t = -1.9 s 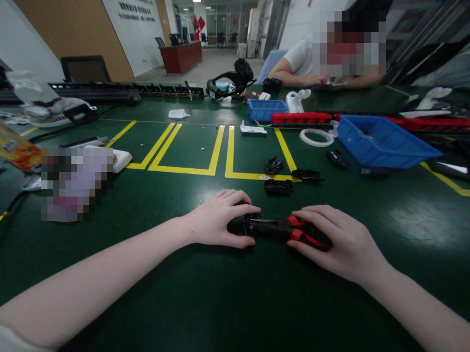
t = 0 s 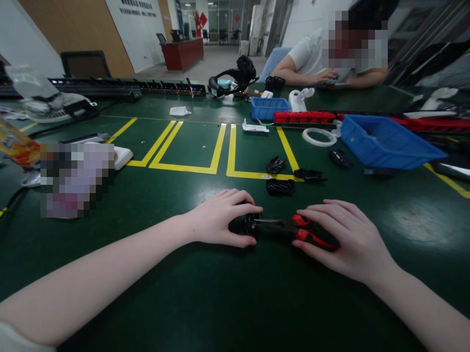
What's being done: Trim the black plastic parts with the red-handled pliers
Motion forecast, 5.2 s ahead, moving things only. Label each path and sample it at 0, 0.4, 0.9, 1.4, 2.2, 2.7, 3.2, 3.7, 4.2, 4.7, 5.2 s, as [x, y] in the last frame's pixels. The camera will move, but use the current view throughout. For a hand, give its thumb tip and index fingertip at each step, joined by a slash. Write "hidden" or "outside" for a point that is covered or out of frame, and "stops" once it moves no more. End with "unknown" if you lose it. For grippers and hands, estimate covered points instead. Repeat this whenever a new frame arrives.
right hand: [298, 237]/[299, 213] [295, 238]/[296, 216] [293, 239]/[292, 219] [294, 238]/[293, 219] [292, 239]/[293, 216] [292, 238]/[293, 217] [293, 238]/[294, 217] [292, 239]/[294, 218] [292, 240]/[293, 217] [292, 240]/[293, 218] [291, 240]/[290, 219]

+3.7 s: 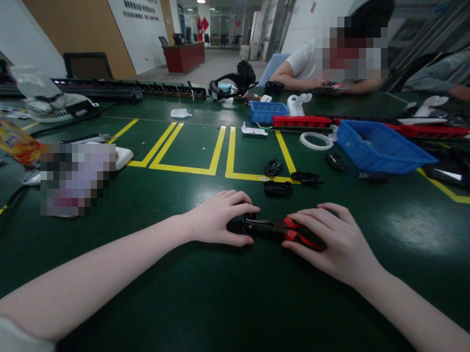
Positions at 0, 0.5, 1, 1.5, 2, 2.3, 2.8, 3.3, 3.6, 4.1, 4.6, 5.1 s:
red-handled pliers: [287, 229] [287, 229] [287, 230] [286, 229] [288, 228] [287, 228] [287, 228] [286, 228] [284, 229] [293, 223] stops
black plastic part: [243, 225] [243, 225] [243, 225] [243, 225] [244, 224] [244, 225] [244, 224] [243, 224] [244, 224] [245, 216] stops
left hand: [251, 242]/[261, 211] [250, 242]/[261, 212] [250, 242]/[261, 211] [250, 242]/[261, 212] [250, 242]/[260, 212] [250, 242]/[262, 212] [250, 242]/[262, 212] [250, 242]/[260, 212] [250, 241]/[261, 211] [252, 234]/[248, 213] [243, 219]/[249, 211] [246, 224]/[249, 219]
right hand: [288, 240]/[290, 219] [288, 240]/[289, 218] [288, 241]/[289, 219] [287, 240]/[286, 220] [289, 239]/[287, 220] [289, 237]/[287, 219] [297, 232]/[290, 213] [295, 232]/[287, 213] [285, 243]/[285, 213] [293, 232]/[294, 210] [304, 228]/[299, 207] [294, 229]/[296, 208]

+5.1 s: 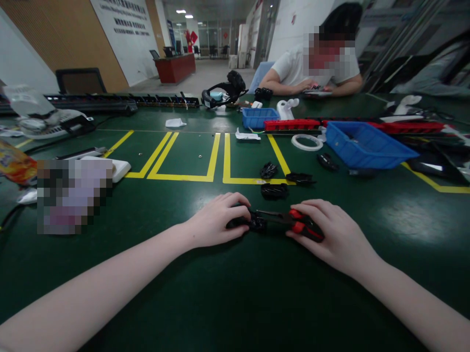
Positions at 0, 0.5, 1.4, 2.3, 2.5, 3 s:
red-handled pliers: [292, 221] [291, 230] stops
right hand: [293, 230]/[293, 208] [291, 238]/[293, 219] [292, 239]/[293, 221] [291, 242]/[293, 223] [289, 244]/[291, 223] [293, 238]/[292, 222]

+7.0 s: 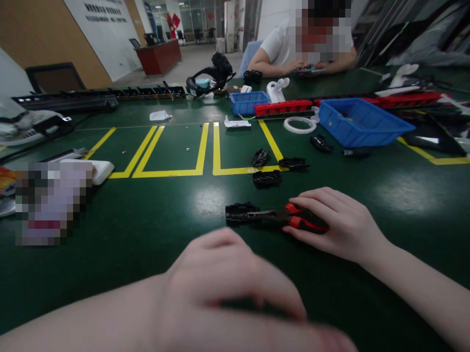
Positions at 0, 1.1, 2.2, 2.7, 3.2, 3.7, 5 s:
left hand: [260, 299]/[304, 285] [243, 225]/[243, 222] stops
right hand: [289, 225]/[292, 203] [283, 227]/[284, 206] [285, 229]/[284, 213] [284, 230]/[284, 213] [286, 229]/[285, 213] stops

